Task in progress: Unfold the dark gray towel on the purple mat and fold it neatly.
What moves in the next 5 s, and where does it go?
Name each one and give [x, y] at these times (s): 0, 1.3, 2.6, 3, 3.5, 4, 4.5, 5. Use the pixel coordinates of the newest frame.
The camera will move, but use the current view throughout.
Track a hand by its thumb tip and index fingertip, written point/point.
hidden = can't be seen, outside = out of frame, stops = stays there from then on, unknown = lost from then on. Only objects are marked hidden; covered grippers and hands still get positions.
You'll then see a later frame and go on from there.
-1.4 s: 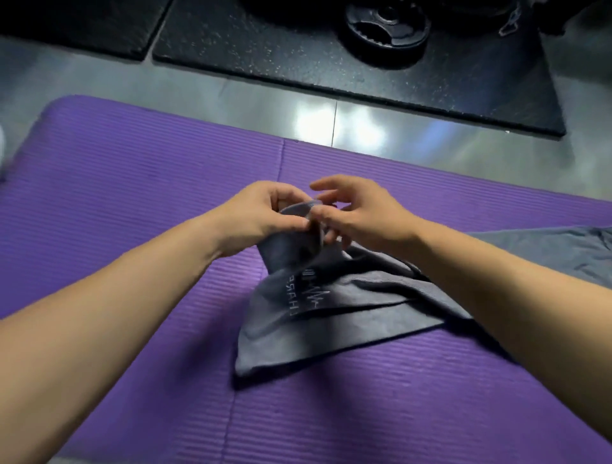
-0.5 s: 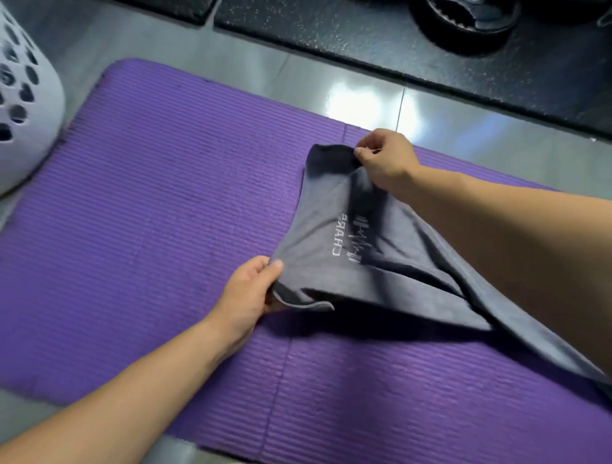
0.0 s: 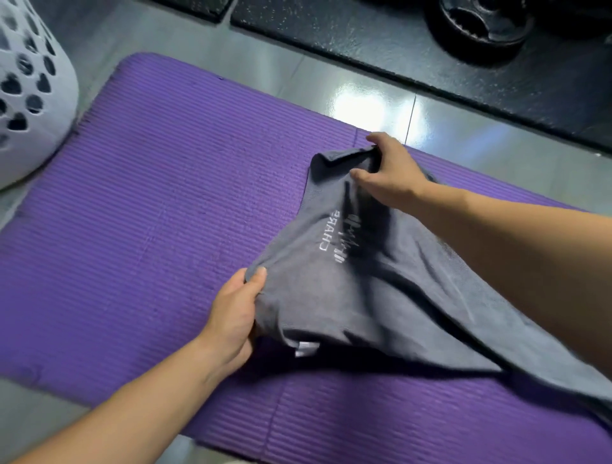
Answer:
dark gray towel: [421, 287] [480, 317] [554, 339] [564, 336] [577, 324] [573, 337] [577, 339] [583, 358]
left hand: [267, 270]/[276, 270] [428, 265]/[414, 245] [594, 300]/[568, 248] [602, 284]/[573, 236] outside/[587, 350] [599, 410]/[589, 356] [603, 426]/[572, 358] [534, 325]/[511, 301]
right hand: [352, 170]/[368, 138] [580, 271]/[573, 258] outside outside outside outside outside outside/[604, 397]

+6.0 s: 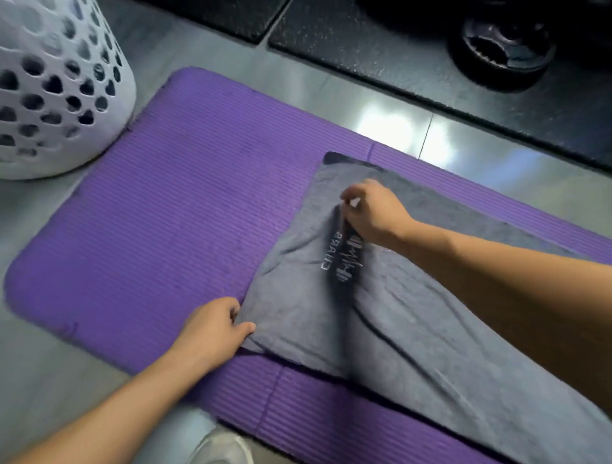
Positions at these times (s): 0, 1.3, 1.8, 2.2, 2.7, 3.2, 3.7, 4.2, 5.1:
dark gray towel: [421, 306] [570, 318] outside outside [611, 388] [568, 373] [600, 392] [598, 389] [599, 383]
left hand: [254, 322]/[233, 327] outside outside outside outside outside [548, 247]/[544, 237] [529, 224]/[518, 222] [561, 266]/[551, 237]
right hand: [345, 205]/[343, 201] [587, 143]/[576, 132] outside outside outside outside outside outside outside

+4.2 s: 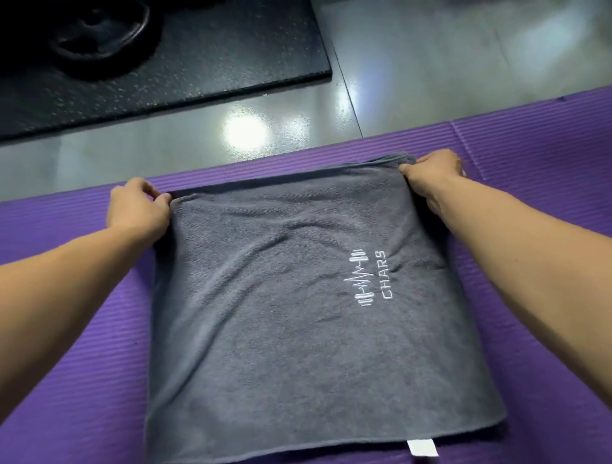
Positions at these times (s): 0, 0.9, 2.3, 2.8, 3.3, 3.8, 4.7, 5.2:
dark gray towel: [316, 306] [308, 302] [258, 330] [237, 330] [251, 331] [253, 306] [189, 338] [209, 335]
left hand: [170, 195]/[161, 198] [192, 223]/[176, 199] outside outside outside [161, 406]/[130, 373] outside [258, 454]/[257, 448]
right hand: [394, 162]/[413, 166] [379, 165]/[417, 156] [145, 204]/[161, 202] [125, 190]/[139, 199] [107, 211]/[103, 209] [233, 399]/[205, 362] [75, 212]/[76, 211] [209, 156]/[208, 163]

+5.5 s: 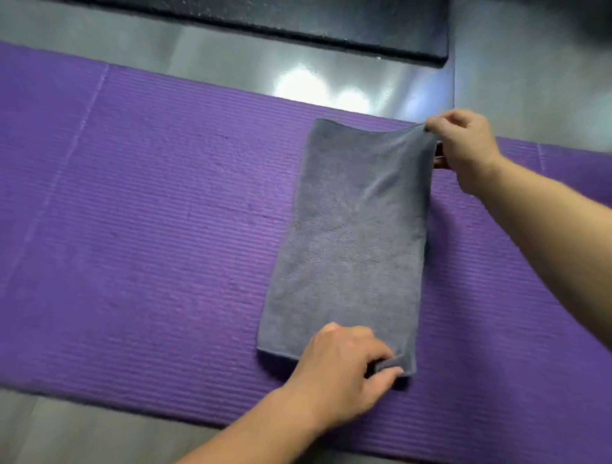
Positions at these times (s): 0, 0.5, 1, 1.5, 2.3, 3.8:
dark gray towel: [352, 244] [364, 254] [358, 252] [356, 231] [364, 226] [349, 222]
left hand: [401, 370]/[386, 368] [339, 264]/[326, 245] [328, 181]/[313, 183] [272, 213]/[249, 224] [261, 195]/[250, 173] [317, 251]/[302, 216]
right hand: [427, 129]/[427, 131] [420, 191]/[436, 172] [400, 275]/[407, 283] [397, 181]/[406, 180] [458, 196]/[470, 183] [450, 266]/[459, 267]

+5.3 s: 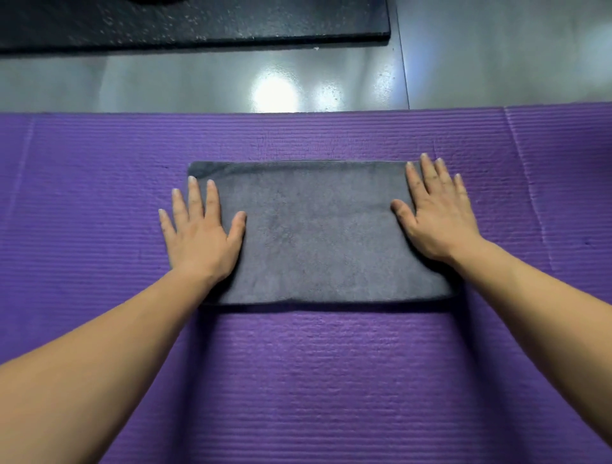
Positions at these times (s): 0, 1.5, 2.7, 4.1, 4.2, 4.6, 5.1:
dark gray towel: [323, 232] [320, 206] [321, 195] [326, 196] [329, 196] [326, 195] [358, 190]
left hand: [240, 215]/[207, 184] [241, 209]/[242, 208] [291, 202]/[297, 173] [219, 194]/[178, 196] [220, 195]/[182, 201] [207, 182]/[207, 198] [328, 230]/[322, 181]
right hand: [397, 201]/[412, 164] [384, 219]/[392, 211] [310, 206]/[315, 174] [263, 207]/[258, 174] [252, 210]/[248, 176] [254, 215]/[249, 176] [328, 206]/[334, 150]

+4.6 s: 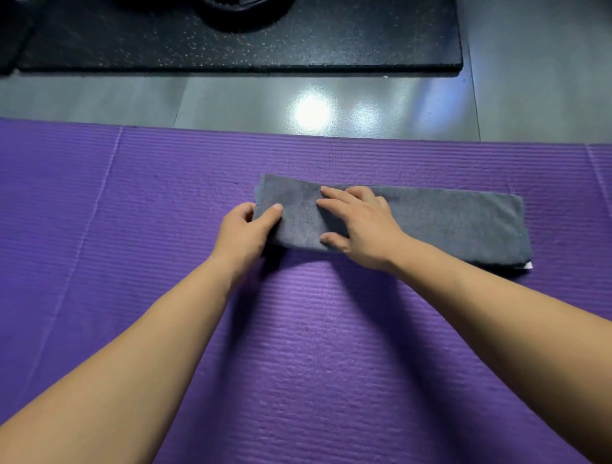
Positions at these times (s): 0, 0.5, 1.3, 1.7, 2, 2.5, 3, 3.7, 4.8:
dark gray towel: [392, 222] [438, 222] [437, 221] [422, 235] [428, 236] [414, 256] [409, 245] [382, 257] hidden
left hand: [284, 203]/[276, 217] [409, 263]/[398, 211] [376, 212]/[355, 212] [366, 241]/[351, 242] [352, 235]/[370, 249] [423, 278]/[387, 190] [426, 213]/[385, 225] [365, 238]/[348, 247] unknown
right hand: [320, 237]/[317, 198] [405, 237]/[415, 181] [408, 223]/[417, 200] [384, 247]/[396, 226] [397, 256]/[389, 224] [439, 260]/[407, 246] [433, 234]/[435, 232] [409, 240]/[408, 218] unknown

